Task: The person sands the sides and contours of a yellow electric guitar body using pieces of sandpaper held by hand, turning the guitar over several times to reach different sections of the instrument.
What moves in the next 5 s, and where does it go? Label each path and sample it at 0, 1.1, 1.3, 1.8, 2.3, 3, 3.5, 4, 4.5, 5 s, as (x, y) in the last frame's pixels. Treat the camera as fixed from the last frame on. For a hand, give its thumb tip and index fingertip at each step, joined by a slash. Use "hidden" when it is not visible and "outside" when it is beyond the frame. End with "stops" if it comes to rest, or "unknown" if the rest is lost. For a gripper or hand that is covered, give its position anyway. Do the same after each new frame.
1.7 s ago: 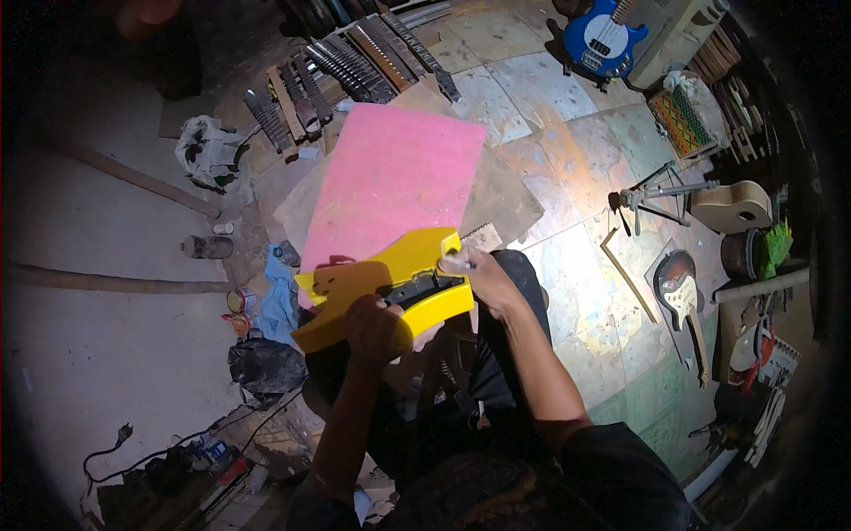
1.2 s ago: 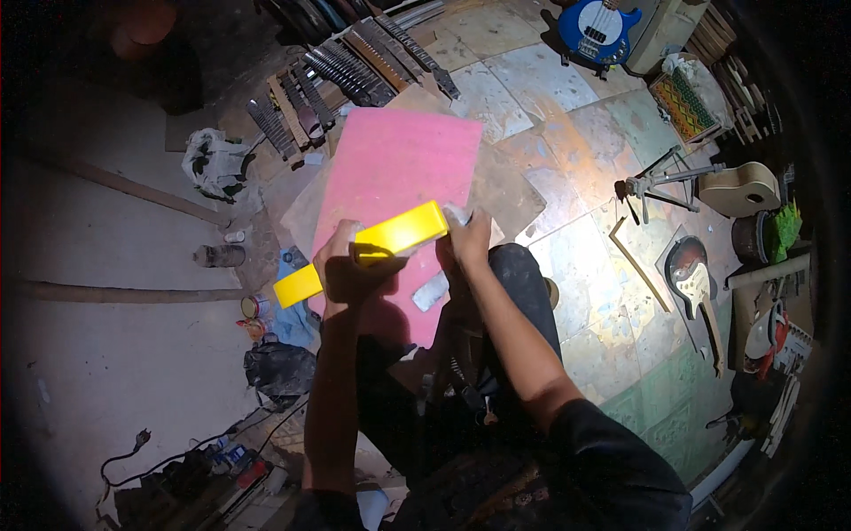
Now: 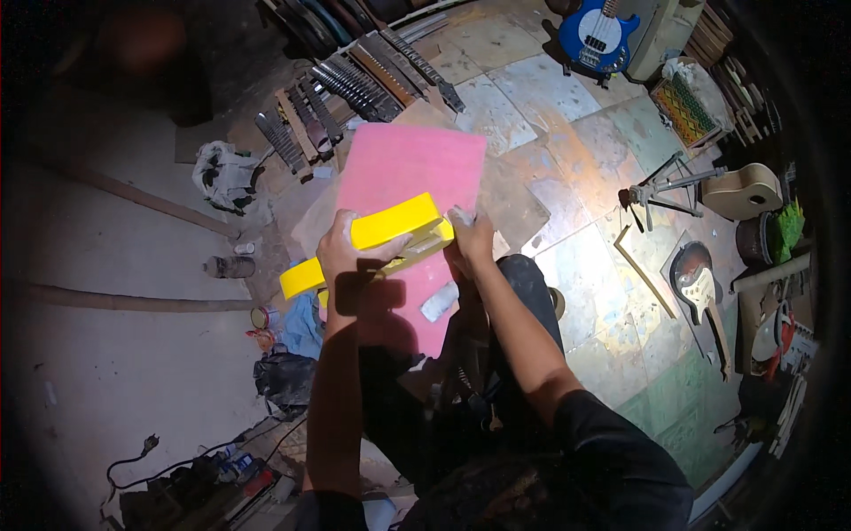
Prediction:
yellow electric guitar body: (375, 243) (369, 274) (362, 298) (356, 324) (361, 311) hidden hidden (352, 316) (357, 312) (364, 306)
small folded white sandpaper: (460, 216) (459, 239) (452, 250) (426, 294) (439, 252) hidden hidden (426, 257) (434, 256) (458, 220)
left hand: (399, 236)/(356, 222) (335, 318)/(303, 304) (348, 338)/(299, 311) (354, 347)/(305, 327) outside outside outside unknown
right hand: (449, 226)/(465, 231) (427, 241)/(463, 203) (422, 254)/(454, 218) (405, 295)/(412, 240) (413, 260)/(420, 213) unknown

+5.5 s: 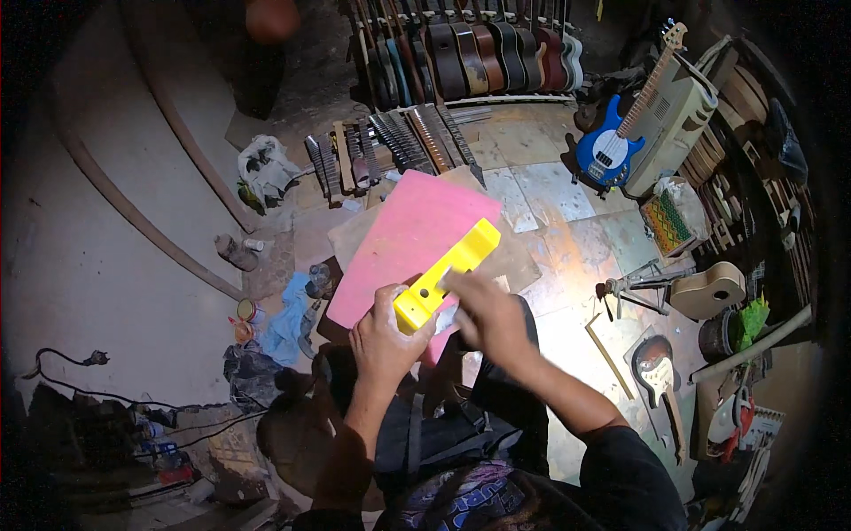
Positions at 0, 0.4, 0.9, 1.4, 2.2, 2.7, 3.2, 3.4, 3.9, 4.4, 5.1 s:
yellow electric guitar body: (445, 275) (448, 277) (450, 276) (446, 278) (441, 279) (438, 283) (421, 279) (434, 280) (441, 274) stops
small folded white sandpaper: (445, 283) (451, 283) (440, 291) (430, 297) (441, 277) (423, 309) (408, 299) (436, 271) (453, 263) (460, 261) (456, 271)
left hand: (433, 315)/(399, 290) (438, 320)/(403, 296) (440, 324)/(406, 301) (439, 327)/(403, 304) (435, 323)/(402, 301) (425, 330)/(393, 306) (411, 323)/(377, 309) (427, 319)/(394, 306) (436, 314)/(401, 300) (438, 312)/(406, 297) (440, 317)/(410, 292)
right hand: (464, 310)/(451, 281) (472, 302)/(456, 274) (464, 312)/(439, 287) (465, 310)/(436, 284) (470, 297)/(445, 267) (445, 338)/(416, 318) (424, 345)/(396, 311) (457, 313)/(433, 282) (470, 304)/(448, 271) (475, 290)/(460, 256) (485, 305)/(463, 270)

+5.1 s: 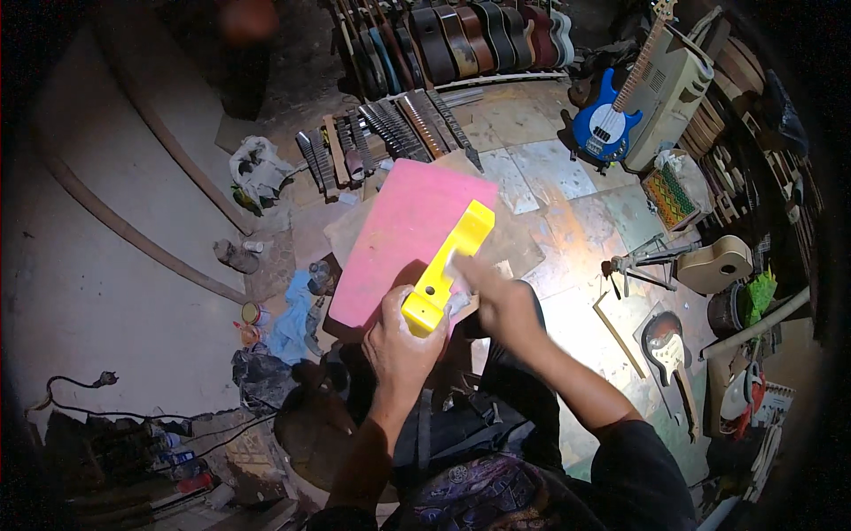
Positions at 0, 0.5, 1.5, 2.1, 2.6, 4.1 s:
yellow electric guitar body: (444, 265) (455, 276) (452, 284) (451, 303) (457, 318) (448, 304)
small folded white sandpaper: (455, 263) (462, 272) (486, 239) (488, 278) (494, 293) (483, 286)
left hand: (441, 312)/(408, 288) (455, 324)/(419, 302) (454, 324)/(416, 305) (471, 352)/(452, 321) (481, 373)/(466, 350) (465, 355)/(439, 326)
right hand: (488, 297)/(462, 262) (488, 300)/(457, 276) (518, 278)/(494, 248) (507, 311)/(483, 285) (519, 310)/(492, 289) (502, 308)/(473, 288)

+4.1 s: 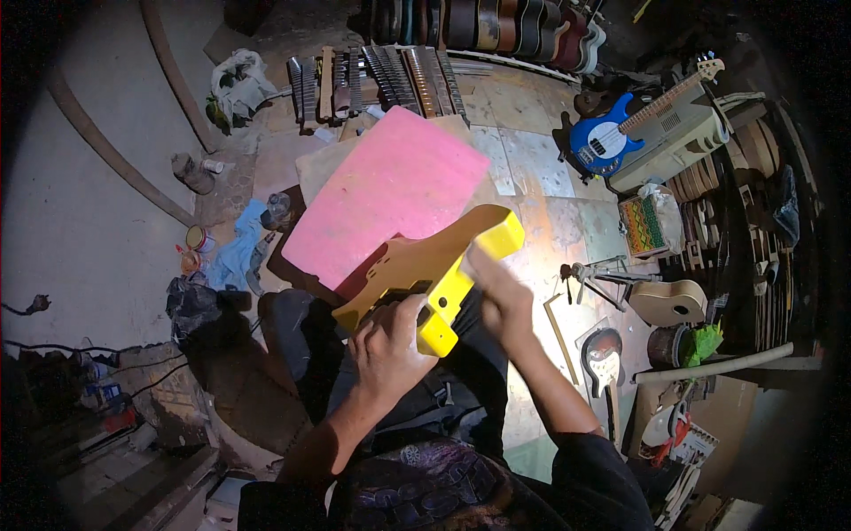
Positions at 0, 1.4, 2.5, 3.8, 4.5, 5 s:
yellow electric guitar body: (432, 272) (432, 269) (435, 253) (439, 242) (454, 227) (467, 234)
small folded white sandpaper: (471, 260) (460, 240) (431, 267) (421, 259) (436, 278) (437, 280)
left hand: (437, 330)/(421, 294) (440, 312)/(413, 276) (432, 305)/(416, 262) (417, 283)/(398, 256) (429, 259)/(404, 228) (440, 263)/(420, 241)
right hand: (483, 288)/(462, 260) (482, 273)/(463, 231) (461, 325)/(438, 275) (448, 320)/(405, 265) (467, 311)/(447, 272) (453, 325)/(446, 274)

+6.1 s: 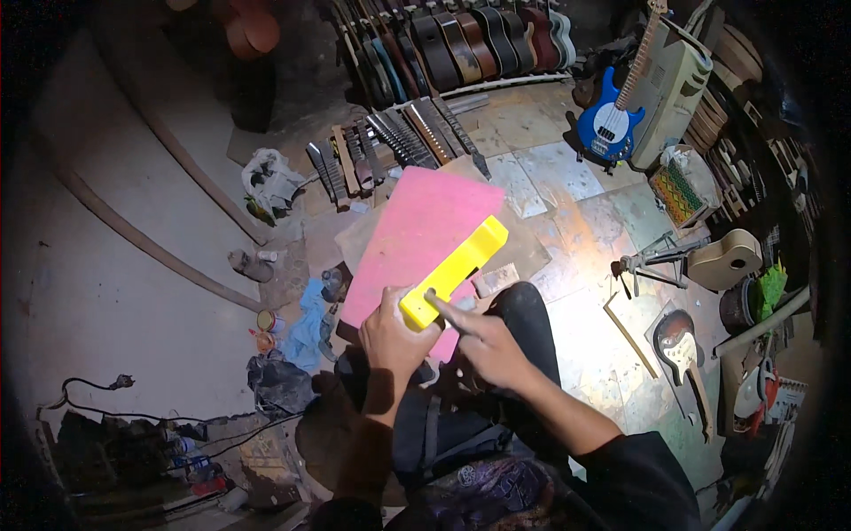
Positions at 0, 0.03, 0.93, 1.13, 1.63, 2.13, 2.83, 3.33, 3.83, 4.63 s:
yellow electric guitar body: (453, 271) (452, 273) (432, 270) (405, 272) (365, 267) (361, 278) (388, 287) (399, 294) (402, 294) (431, 316)
small folded white sandpaper: hidden hidden (450, 247) (458, 200) (413, 260) (414, 270) (427, 343) (404, 376) (396, 380) (405, 387)
left hand: (438, 316)/(410, 293) (436, 314)/(407, 291) (420, 304)/(390, 277) (383, 298)/(356, 265) (318, 248)/(305, 237) (332, 253)/(306, 250) (365, 239)/(355, 230) (401, 265)/(384, 244) (377, 256)/(398, 253) (446, 329)/(432, 291)
right hand: (460, 332)/(424, 289) (462, 334)/(428, 293) (479, 275)/(452, 244) (496, 243)/(464, 208) (421, 263)/(408, 255) (423, 276)/(407, 264) (412, 353)/(423, 334) (397, 389)/(397, 366) (394, 394)/(387, 368) (402, 388)/(386, 376)

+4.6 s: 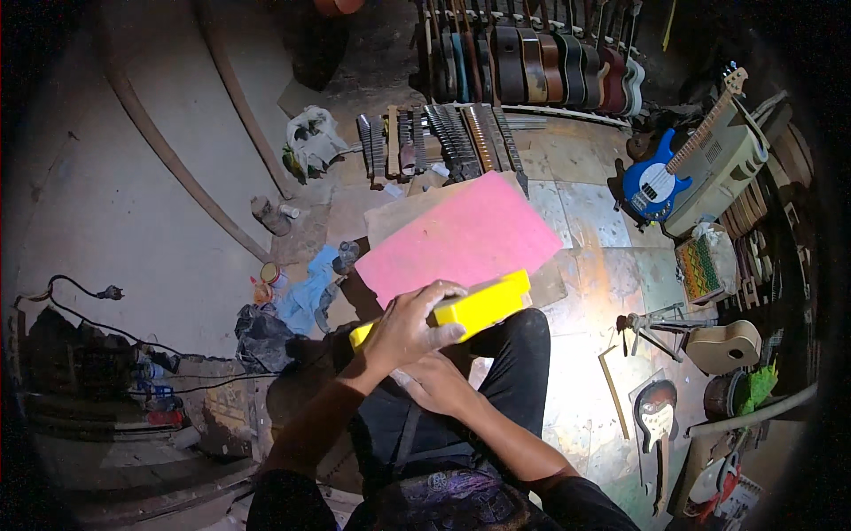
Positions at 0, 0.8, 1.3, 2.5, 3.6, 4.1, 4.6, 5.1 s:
yellow electric guitar body: (449, 316) (453, 285) (457, 290) (464, 330) (474, 315) stops
small folded white sandpaper: (400, 378) (455, 275) (477, 270) (518, 333) (494, 320) (500, 302) (519, 286) (504, 297)
left hand: (465, 333)/(458, 292) (450, 325)/(431, 253) (450, 319)/(447, 277) (486, 378)/(487, 325) (482, 356)/(478, 305) (490, 349)/(479, 296) (485, 346)/(477, 295) (477, 347)/(470, 301)
right hand: (398, 378)/(385, 362) (460, 321)/(454, 275) (483, 315)/(474, 274) (543, 359)/(514, 323) (515, 360)/(491, 321) (516, 344)/(496, 301) (527, 338)/(503, 290) (529, 322)/(509, 283)

